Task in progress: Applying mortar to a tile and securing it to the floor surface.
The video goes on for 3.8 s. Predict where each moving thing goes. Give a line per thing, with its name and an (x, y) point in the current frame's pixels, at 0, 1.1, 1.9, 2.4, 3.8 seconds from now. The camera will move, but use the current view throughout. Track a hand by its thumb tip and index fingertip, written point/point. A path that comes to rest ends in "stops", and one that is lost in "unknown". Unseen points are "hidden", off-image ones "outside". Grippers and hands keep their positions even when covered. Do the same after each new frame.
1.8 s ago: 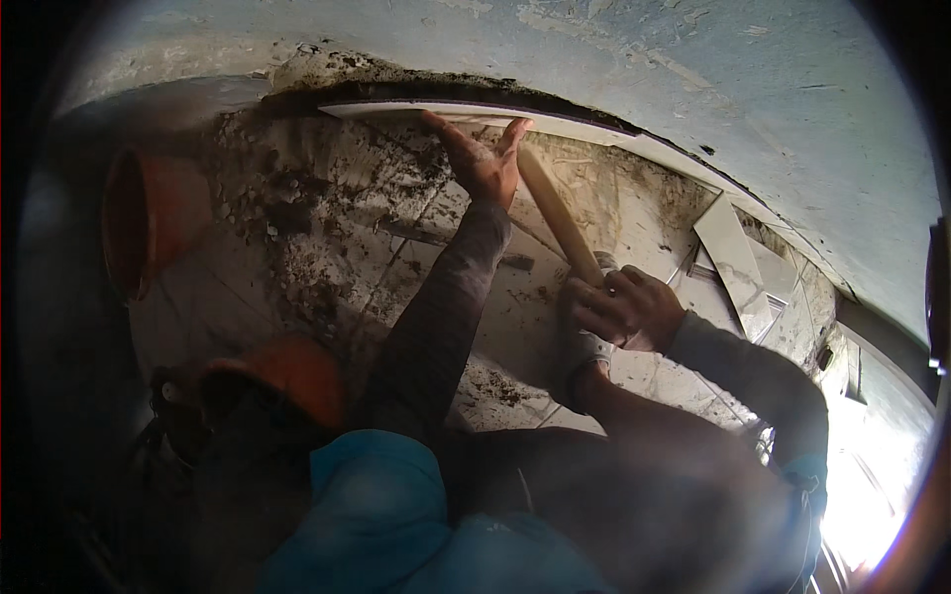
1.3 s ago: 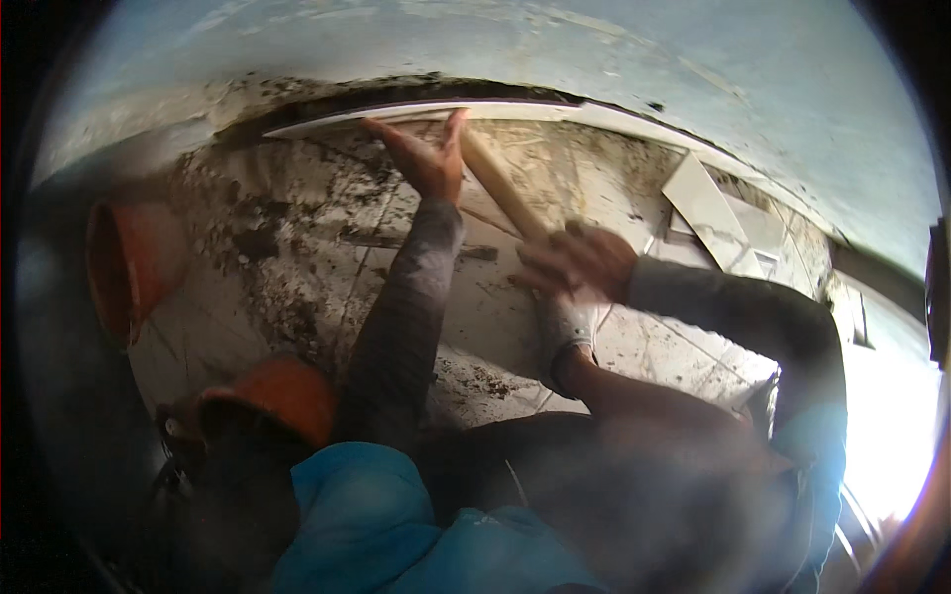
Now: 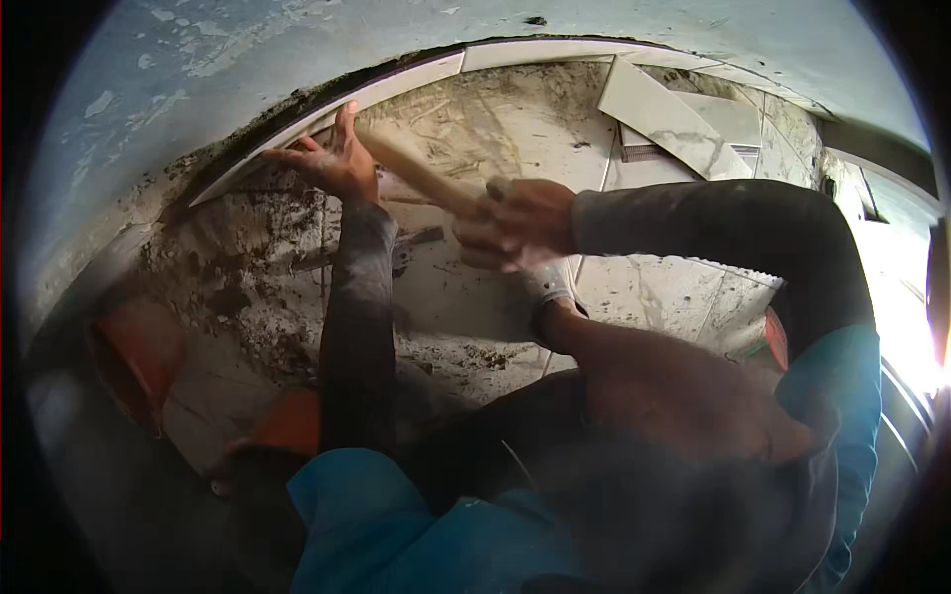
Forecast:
hammer with wooden handle: (438, 187) (435, 195) (445, 186) (440, 163) (439, 156)
right hand: (483, 242)/(479, 230) (496, 244)/(482, 239) (501, 234)/(489, 233) (497, 227)/(490, 223) (508, 210)/(484, 214)

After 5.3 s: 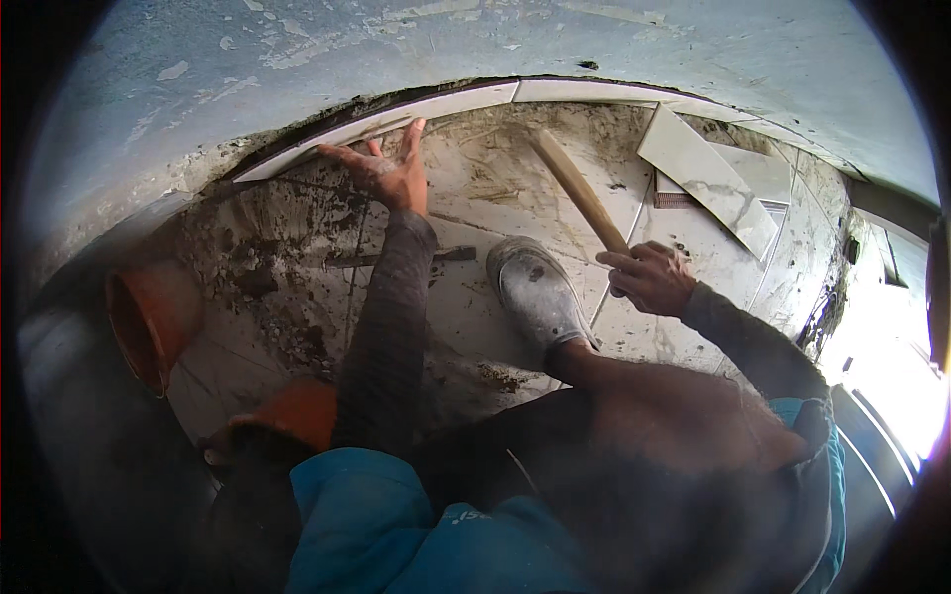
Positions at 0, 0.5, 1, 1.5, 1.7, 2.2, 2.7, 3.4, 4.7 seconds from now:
hammer with wooden handle: (587, 203) (604, 225) (608, 225) (603, 199) (603, 199) (583, 243) (538, 176) (534, 176) (609, 236)
left hand: (420, 123)/(322, 144) (359, 131)/(336, 138) (353, 137)/(337, 138) (385, 127)/(331, 136) (395, 128)/(344, 133) (406, 118)/(337, 129) (427, 118)/(333, 136) (418, 114)/(331, 135) (409, 124)/(333, 138)
right hand: (619, 290)/(622, 284) (625, 305)/(619, 298) (625, 313)/(618, 300) (582, 237)/(576, 224) (593, 237)/(589, 218) (621, 320)/(615, 291) (576, 269)/(567, 243) (575, 268)/(567, 241) (630, 318)/(621, 291)

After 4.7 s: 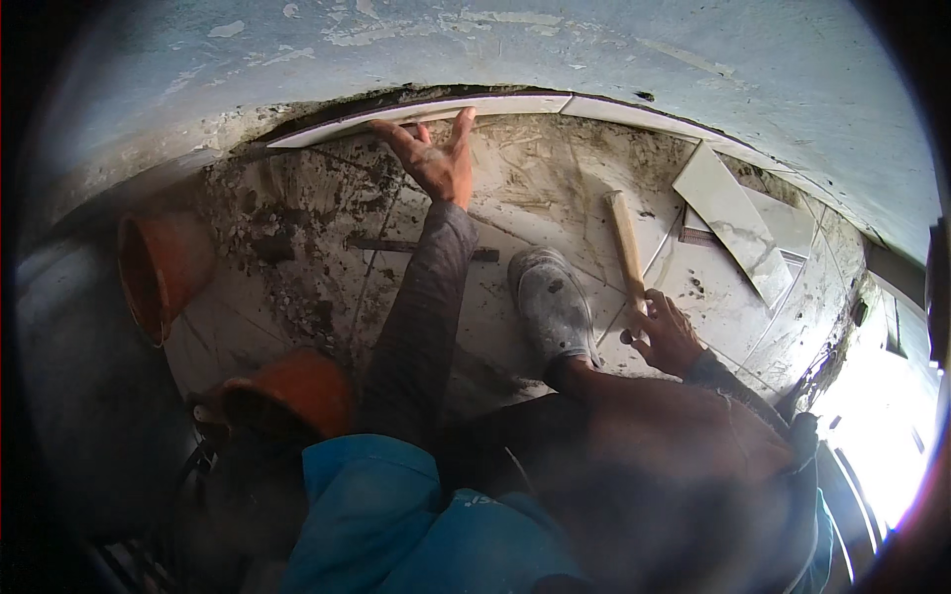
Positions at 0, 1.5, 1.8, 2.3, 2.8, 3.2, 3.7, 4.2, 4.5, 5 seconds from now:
hammer with wooden handle: (630, 260) (629, 264) (629, 264) (629, 264) (629, 264) (629, 264) (629, 264) (631, 256) (630, 258) (509, 179)
left hand: (453, 117)/(374, 118) (412, 99)/(391, 114) (407, 103)/(390, 120) (401, 96)/(388, 114) (577, 143)/(574, 93) (568, 142)/(571, 94) (562, 133)/(573, 93) (560, 136)/(575, 92) (497, 125)/(475, 105) (389, 104)/(374, 125)
right hand: (636, 343)/(633, 316) (522, 150)/(506, 84) (523, 155)/(513, 87) (607, 316)/(612, 306) (621, 362)/(617, 354) (620, 353)/(618, 346) (644, 327)/(651, 301) (635, 352)/(631, 317) (642, 345)/(641, 329) (577, 275)/(568, 259)

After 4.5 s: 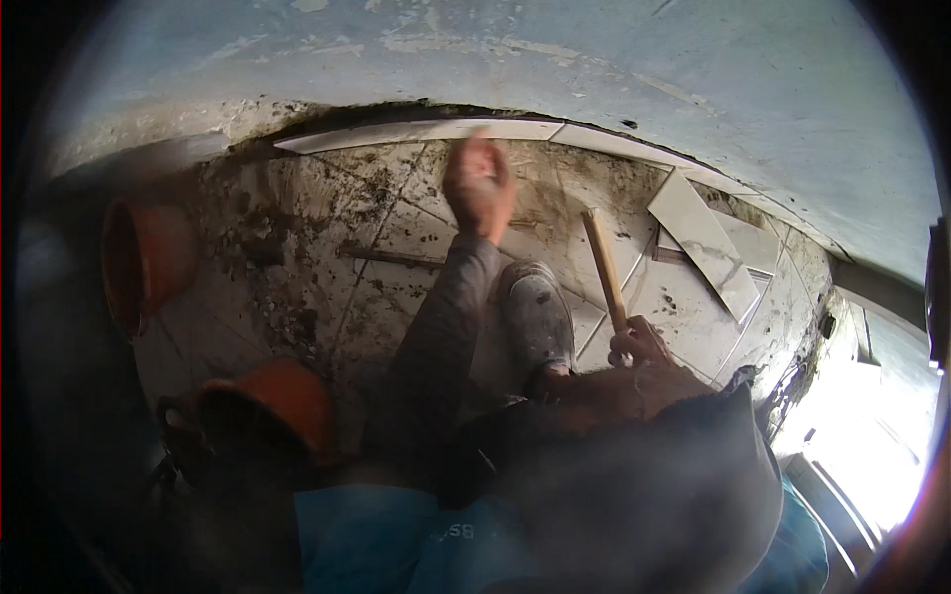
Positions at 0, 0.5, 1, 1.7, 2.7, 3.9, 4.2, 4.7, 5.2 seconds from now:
hammer with wooden handle: (608, 275) (507, 193) (515, 191) (604, 268) (626, 284) (623, 259) stops
white tile with grey marble veins: (706, 242) (706, 242) (706, 242) (706, 242) (706, 242) (706, 242) (706, 242) (657, 203) (219, 242)
left hand: (494, 147)/(476, 127) (396, 119)/(374, 140) (393, 117)/(372, 139) (559, 158)/(558, 125) (305, 147)/(302, 158) (166, 199)/(169, 196) (379, 530)/(392, 501) (346, 491)/(360, 462) (304, 253)/(309, 227)
right hand: (619, 359)/(618, 342) (563, 285)/(556, 269) (565, 276)/(562, 266) (626, 339)/(630, 333) (622, 357)/(622, 343) (633, 271)/(631, 265) (705, 261)/(721, 232) (692, 266)/(714, 222) (323, 293)/(296, 210)

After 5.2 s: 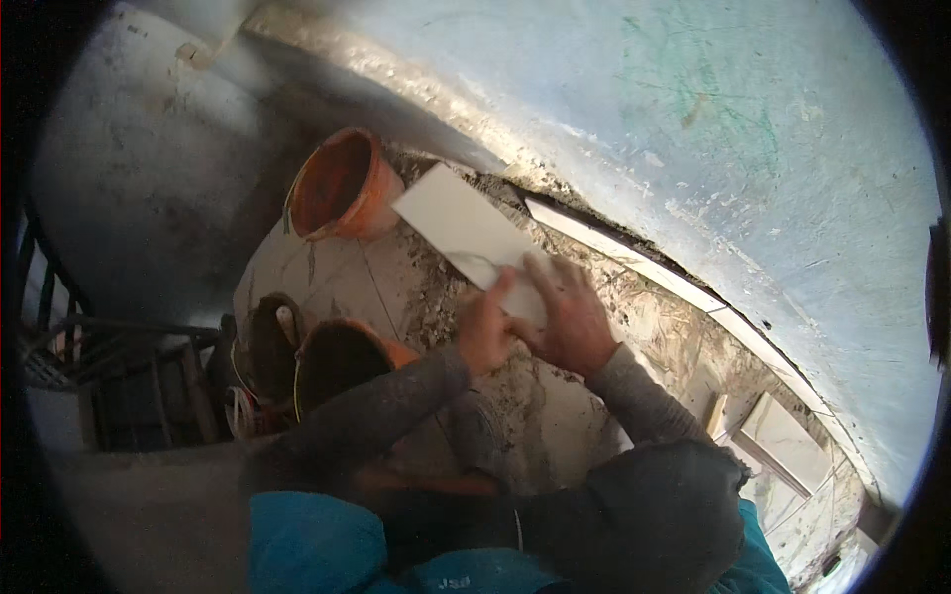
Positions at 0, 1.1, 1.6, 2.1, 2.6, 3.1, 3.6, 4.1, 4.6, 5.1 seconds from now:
white tile with grey marble veins: (475, 241) (456, 198) (453, 199) (450, 197) (457, 201) (465, 206) (468, 208) (468, 207) (444, 193) (445, 192)
left hand: (527, 293)/(531, 277) (434, 174)/(437, 170) (435, 175)/(435, 173) (434, 180)/(435, 176) (440, 184)/(444, 180) (449, 188)/(453, 184) (451, 189)/(455, 185) (451, 188)/(456, 184) (426, 164)/(429, 163) (424, 163)/(430, 165)
right hand: (519, 327)/(540, 262) (601, 406)/(601, 400) (599, 405)/(599, 398) (599, 407)/(600, 398) (598, 407)/(600, 399) stops

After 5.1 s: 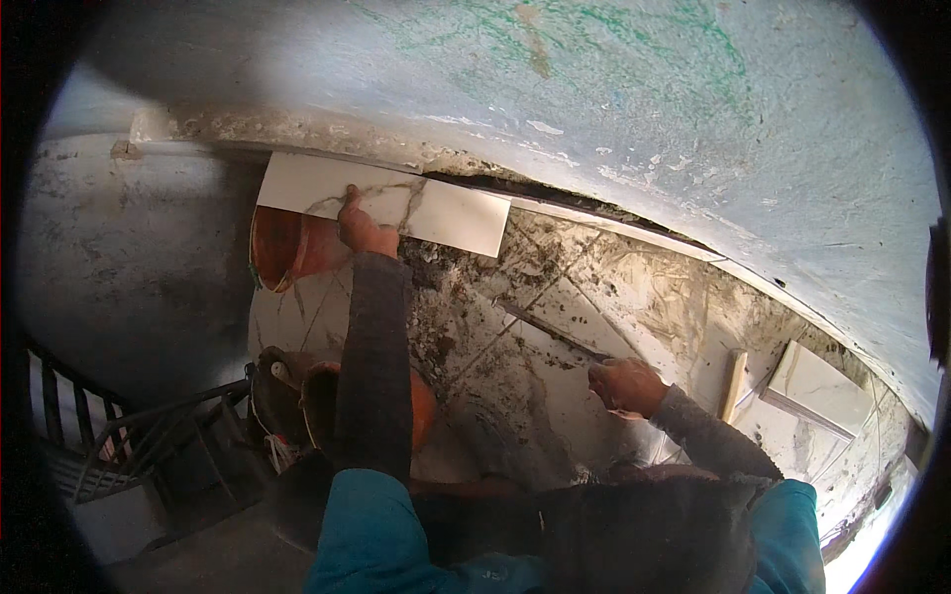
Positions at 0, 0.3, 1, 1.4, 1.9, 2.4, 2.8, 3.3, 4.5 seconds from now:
white tile with grey marble veins: (385, 202) (384, 203) (384, 203) (383, 201) (385, 202) (384, 202) (385, 202) (385, 201) (433, 290)
left hand: (348, 186)/(358, 182) (348, 185)/(359, 180) (354, 186)/(360, 179) (351, 187)/(356, 182) (350, 185)/(357, 178) (352, 184)/(359, 180) (350, 185)/(359, 180) (350, 185)/(359, 178) (402, 265)/(399, 269)
right hand: (595, 390)/(601, 385) (595, 390)/(601, 383) (596, 393)/(600, 383) (606, 349)/(605, 333) (618, 341)/(615, 331) (611, 353)/(607, 342) (611, 356)/(606, 344) (613, 360)/(608, 348) (723, 434)/(733, 415)

